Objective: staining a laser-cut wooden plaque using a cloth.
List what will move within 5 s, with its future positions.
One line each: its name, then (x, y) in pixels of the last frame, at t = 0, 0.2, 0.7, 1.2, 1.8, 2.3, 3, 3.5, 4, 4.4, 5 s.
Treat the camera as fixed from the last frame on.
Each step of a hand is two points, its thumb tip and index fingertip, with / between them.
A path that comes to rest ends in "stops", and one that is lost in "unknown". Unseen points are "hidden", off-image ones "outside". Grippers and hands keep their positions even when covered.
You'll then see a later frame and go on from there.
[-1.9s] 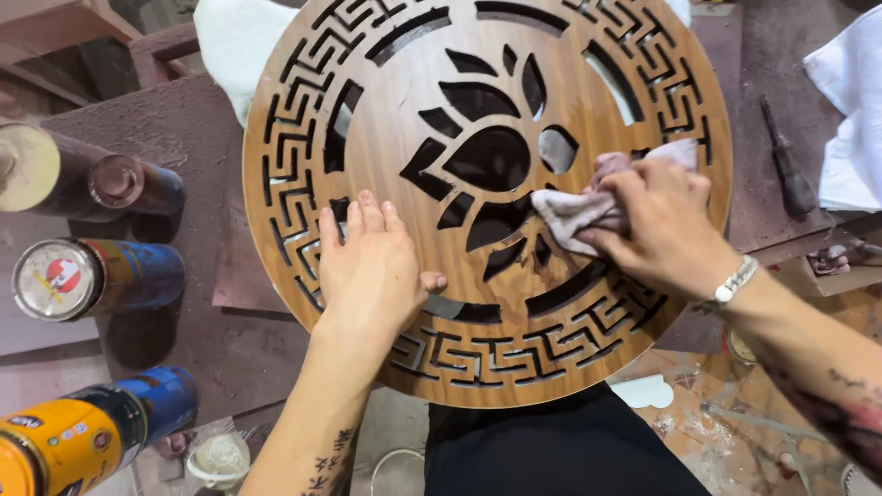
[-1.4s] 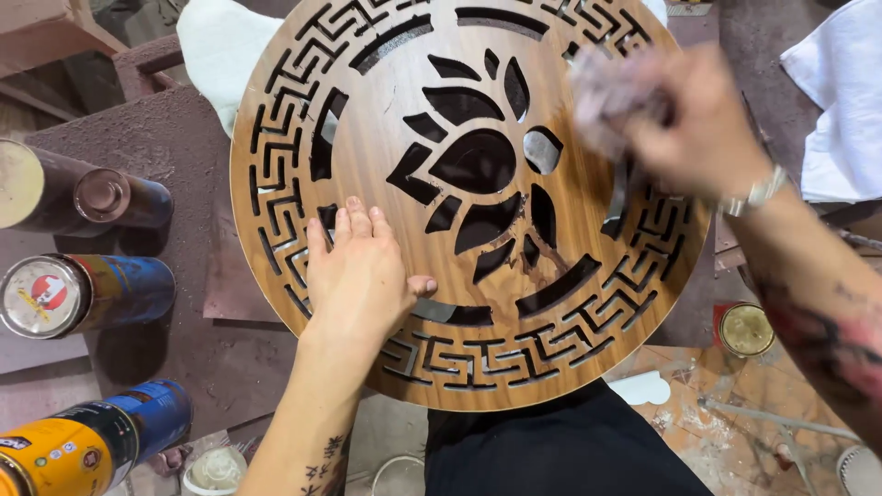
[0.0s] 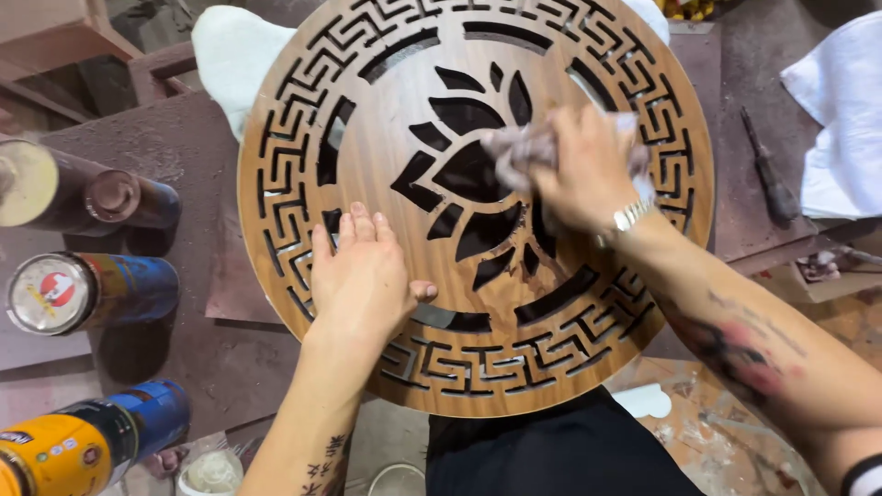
round laser-cut wooden lotus plaque: (477, 179) (475, 179) (479, 177) (479, 188) (470, 181) (471, 183) (488, 168) (485, 166) (513, 164) (513, 166) (520, 157)
stained white wiping cloth: (537, 157) (576, 214) (552, 102) (539, 198) (459, 176) (451, 166) (562, 242) (643, 201) (680, 193) (702, 229) (610, 312)
left hand: (432, 291)/(374, 218) (434, 289)/(374, 216) (426, 291)/(372, 218) (428, 295)/(376, 222) (427, 296)/(372, 221) (424, 296)/(370, 222) (418, 272)/(390, 210) (412, 274)/(386, 212) (443, 285)/(409, 217) (448, 281)/(412, 220) (446, 264)/(414, 207)
right hand: (526, 163)/(546, 146) (585, 206)/(581, 187) (568, 127)/(546, 101) (552, 226)/(539, 200) (441, 197)/(446, 162) (429, 190)/(452, 146) (565, 267)/(552, 249) (658, 230)/(646, 218) (689, 222)/(673, 216) (692, 254)/(684, 228) (622, 346)/(637, 290)

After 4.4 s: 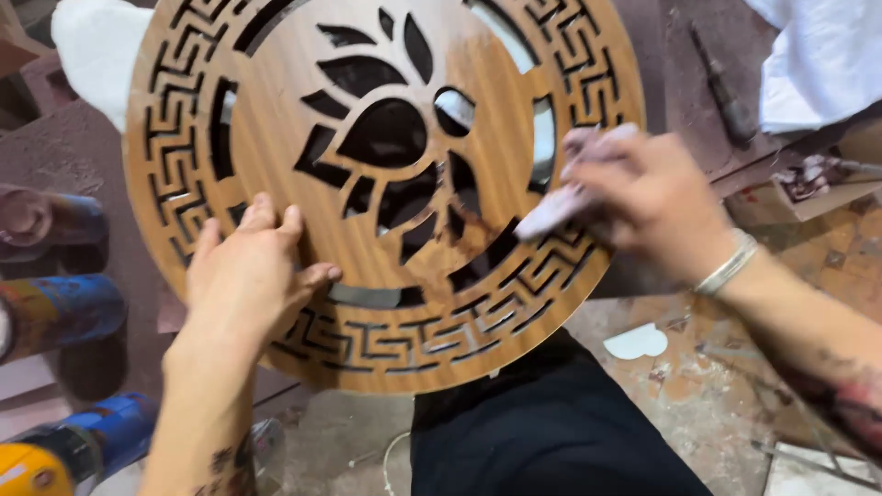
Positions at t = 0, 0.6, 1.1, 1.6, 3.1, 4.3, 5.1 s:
round laser-cut wooden lotus plaque: (384, 142) (382, 133) (347, 230) (347, 230) (365, 161) stops
stained white wiping cloth: (579, 182) (491, 288) (454, 284) (504, 252) (518, 261) (532, 260) (578, 204)
left hand: (339, 277)/(290, 218) (333, 260)/(290, 205) (440, 332)/(435, 248) (430, 279)/(440, 280) (335, 282)/(286, 210) stops
right hand: (576, 210)/(557, 185) (510, 319)/(511, 261) (492, 274)/(490, 180) (597, 73)/(600, 34) (512, 287)/(501, 257) (510, 284)/(524, 252) (572, 240)/(569, 214)

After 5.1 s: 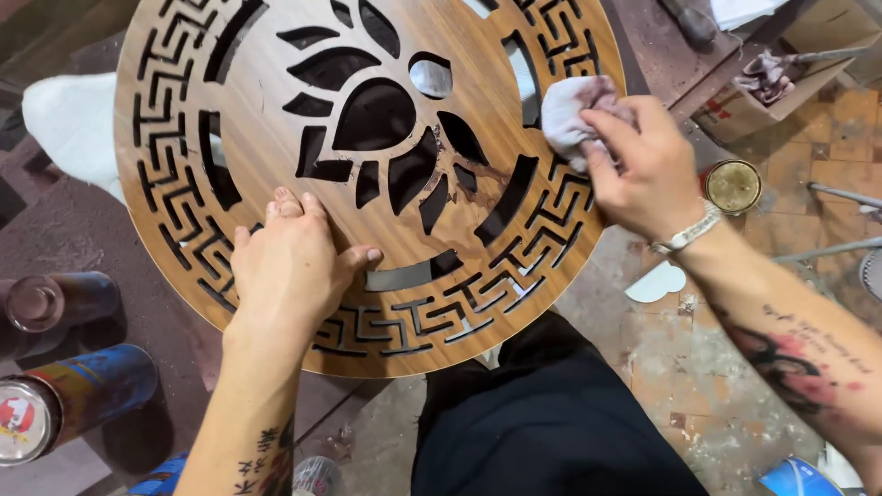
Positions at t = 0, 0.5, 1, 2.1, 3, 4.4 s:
stained white wiping cloth: (582, 116) (544, 146) (552, 67) (561, 121) (588, 140) (525, 196)
right hand: (584, 153)/(575, 128) (575, 156)/(558, 134) (571, 109)/(556, 86) (580, 149)/(566, 133) (600, 174)/(561, 142) (543, 192)/(519, 177)

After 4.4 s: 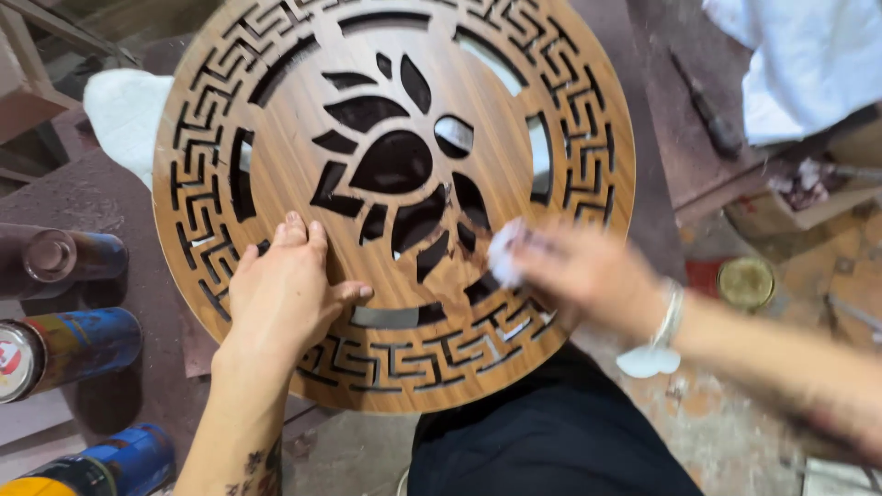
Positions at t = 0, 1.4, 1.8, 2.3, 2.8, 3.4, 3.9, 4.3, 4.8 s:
round laser-cut wooden lotus plaque: (393, 171) (407, 178) (426, 178) (428, 154) (408, 154) (404, 154) (406, 147) (416, 146) (416, 146)
stained white wiping cloth: (518, 254) (590, 141) outside (532, 314) (535, 252) (585, 151) (538, 260) (623, 208) (618, 207)
left hand: (365, 286)/(312, 223) (366, 297)/(319, 216) (375, 302)/(330, 219) (380, 287)/(331, 202) (383, 273)/(330, 206) (391, 271)/(331, 210) (398, 274)/(330, 222) (438, 280)/(452, 231) (534, 280)/(547, 261)
right hand: (536, 252)/(515, 234) (612, 149)/(587, 146) (574, 12)/outside (543, 329)/(527, 300) (565, 252)/(539, 235) (578, 175)/(572, 155) (547, 293)/(536, 268) (613, 231)/(616, 201) (607, 232)/(612, 201)

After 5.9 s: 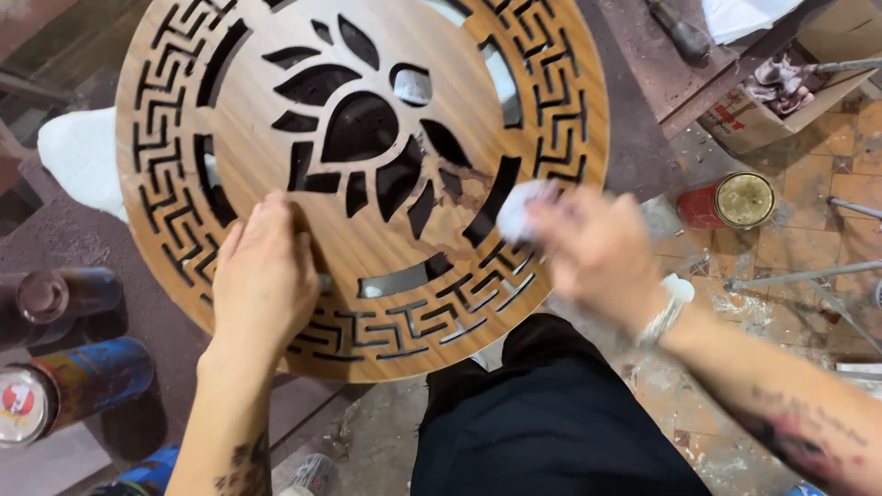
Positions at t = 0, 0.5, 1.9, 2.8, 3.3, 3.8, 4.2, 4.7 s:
round laser-cut wooden lotus plaque: (362, 138) (365, 132) (369, 134) (366, 130) (372, 132) (373, 124) (371, 130) (390, 137)
stained white wiping cloth: (532, 212) (484, 263) (572, 140) (559, 174) (473, 310) (479, 321) (605, 148) (593, 145)
left hand: (310, 242)/(297, 198) (302, 269)/(301, 199) (327, 274)/(324, 203) (326, 273)/(321, 203) (334, 271)/(328, 203) (339, 264)/(331, 198) (343, 237)/(293, 202) (346, 244)/(301, 216)
right hand: (535, 236)/(527, 214) (507, 275)/(487, 251) (558, 186)/(550, 163) (561, 203)/(545, 185) (496, 314)/(477, 298) (513, 331)/(473, 314) (602, 169)/(596, 146) (587, 170)/(586, 141)

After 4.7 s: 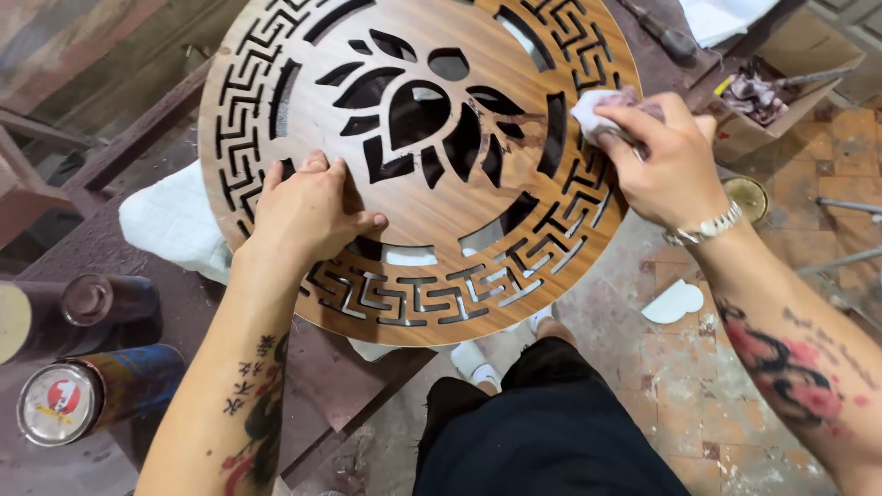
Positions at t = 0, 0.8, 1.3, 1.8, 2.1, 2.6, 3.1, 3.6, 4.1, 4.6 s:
round laser-cut wooden lotus plaque: (420, 127) (428, 138) (435, 131) (432, 179) (423, 179) (425, 164) (435, 162) (444, 161) (432, 135) (410, 134)
stained white wiping cloth: (606, 114) (657, 106) outside outside outside outside outside outside (526, 42) (549, 57)
left hand: (384, 223)/(344, 201) (395, 230)/(328, 138) (391, 235)/(326, 132) (386, 297)/(324, 173) (375, 278)/(320, 171) (379, 261)/(320, 158) (390, 260)/(332, 159) (403, 272)/(342, 170) (424, 246)/(339, 178) (444, 223)/(371, 204)
right hand: (602, 137)/(599, 112) (643, 127)/(654, 94) outside outside outside outside outside outside (564, 51)/(547, 15) (566, 94)/(549, 75)

